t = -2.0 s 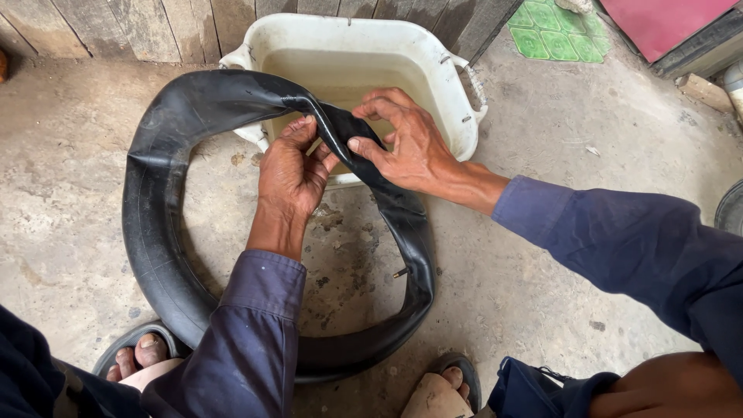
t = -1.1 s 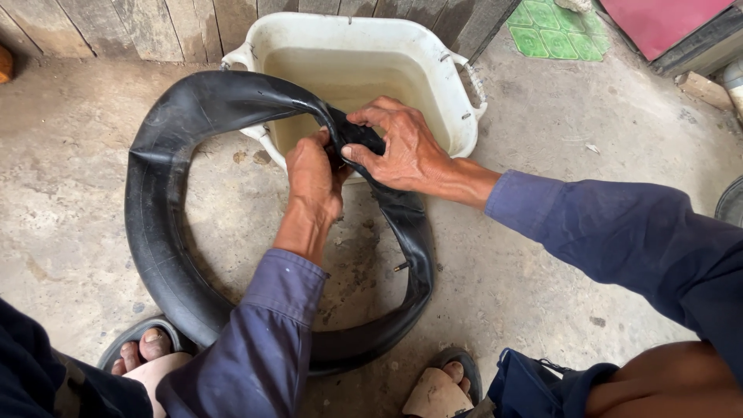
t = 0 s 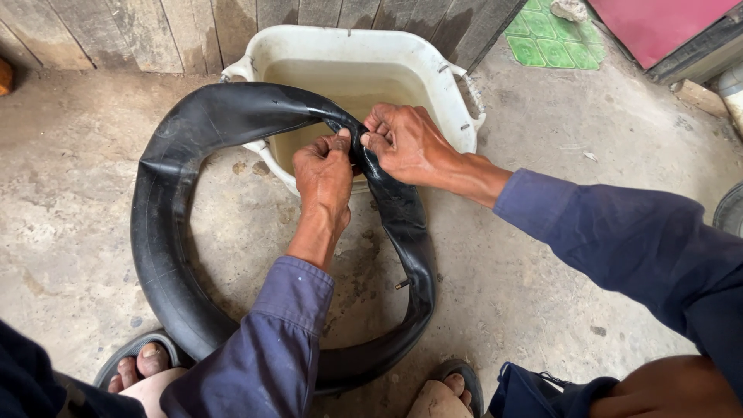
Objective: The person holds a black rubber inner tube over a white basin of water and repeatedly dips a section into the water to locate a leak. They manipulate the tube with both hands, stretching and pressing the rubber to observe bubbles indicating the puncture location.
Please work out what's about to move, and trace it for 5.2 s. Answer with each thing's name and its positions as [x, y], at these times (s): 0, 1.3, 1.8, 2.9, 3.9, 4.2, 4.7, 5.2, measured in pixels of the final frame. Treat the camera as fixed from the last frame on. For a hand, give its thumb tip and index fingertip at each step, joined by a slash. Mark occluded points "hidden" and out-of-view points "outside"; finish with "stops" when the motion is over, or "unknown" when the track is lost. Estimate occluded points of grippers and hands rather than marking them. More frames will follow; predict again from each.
black rubber inner tube: [163, 178] [166, 177] [168, 178] [169, 178] [166, 181] [173, 177] stops
left hand: [344, 132]/[355, 146] [345, 137]/[346, 155] [343, 144]/[347, 155] [340, 139]/[347, 151] [319, 92]/[325, 104] [319, 92]/[307, 118] [321, 95]/[328, 105] [321, 102]/[333, 112]
right hand: [368, 143]/[373, 141] [373, 154]/[367, 146] [371, 165]/[375, 145] [371, 154]/[373, 150] [377, 98]/[362, 118] [368, 110]/[372, 75] [367, 108]/[371, 102] [375, 106]/[379, 107]

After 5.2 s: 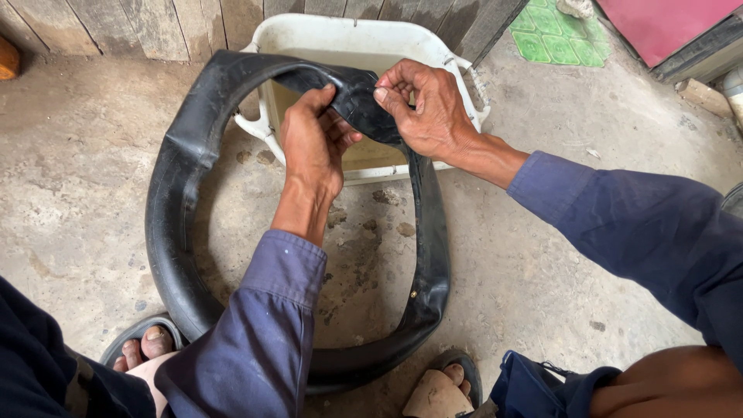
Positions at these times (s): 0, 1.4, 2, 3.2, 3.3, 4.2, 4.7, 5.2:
black rubber inner tube: [181, 156] [177, 153] [170, 152] [167, 162] [165, 162] [167, 157] [169, 157] [174, 158]
left hand: [327, 86]/[338, 97] [312, 78]/[328, 62] [341, 76]/[361, 74] [358, 133]/[355, 139] [358, 133]/[352, 139] [353, 142]/[352, 137] [352, 142]/[346, 137] [347, 144]/[345, 142]
right hand: [381, 91]/[385, 93] [380, 126]/[375, 101] [394, 103]/[397, 104] [378, 130]/[372, 126] [378, 132]/[371, 128] [371, 142]/[377, 142] [365, 146]/[366, 143] [362, 137]/[381, 138]

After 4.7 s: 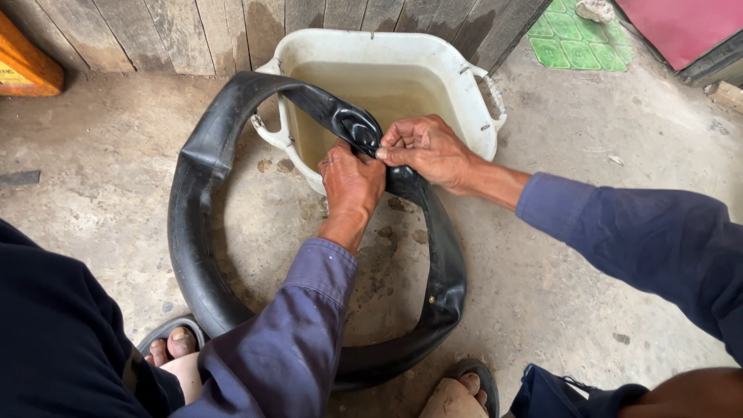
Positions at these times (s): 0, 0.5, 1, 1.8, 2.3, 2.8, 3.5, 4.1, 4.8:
black rubber inner tube: [199, 171] [203, 171] [200, 172] [204, 171] [208, 171] [212, 171] [207, 169] [213, 165] [205, 167]
left hand: [368, 153]/[362, 149] [363, 155]/[362, 153] [365, 157]/[360, 149] [365, 155]/[371, 147] [372, 154]/[373, 155] [378, 146]/[388, 138] [374, 153]/[380, 152] [362, 149]/[368, 150] [366, 150]/[377, 145]
right hand: [380, 157]/[382, 154] [378, 149]/[396, 149] [378, 149]/[394, 150] [381, 148]/[400, 153] [388, 151]/[392, 159] [392, 139]/[411, 146] [391, 134]/[403, 147] [377, 142]/[389, 158] [390, 147]/[396, 147]

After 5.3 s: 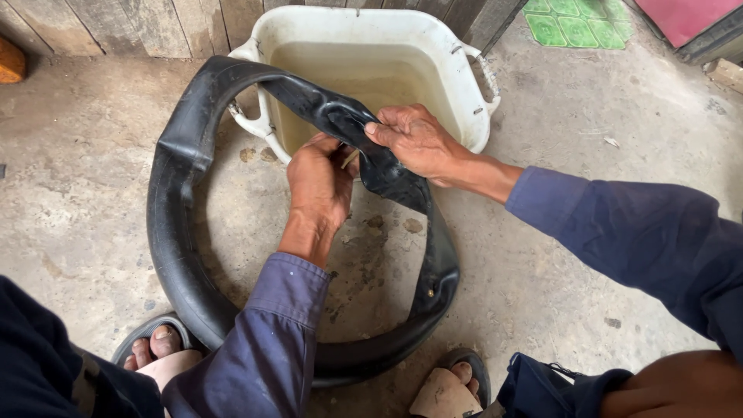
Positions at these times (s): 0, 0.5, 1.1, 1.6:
left hand: [334, 137]/[346, 125] [319, 123]/[332, 116] [296, 124]/[319, 110] [312, 66]/[307, 90]
right hand: [364, 129]/[376, 146] [356, 133]/[349, 139] [361, 121]/[380, 138] [367, 101]/[380, 86]

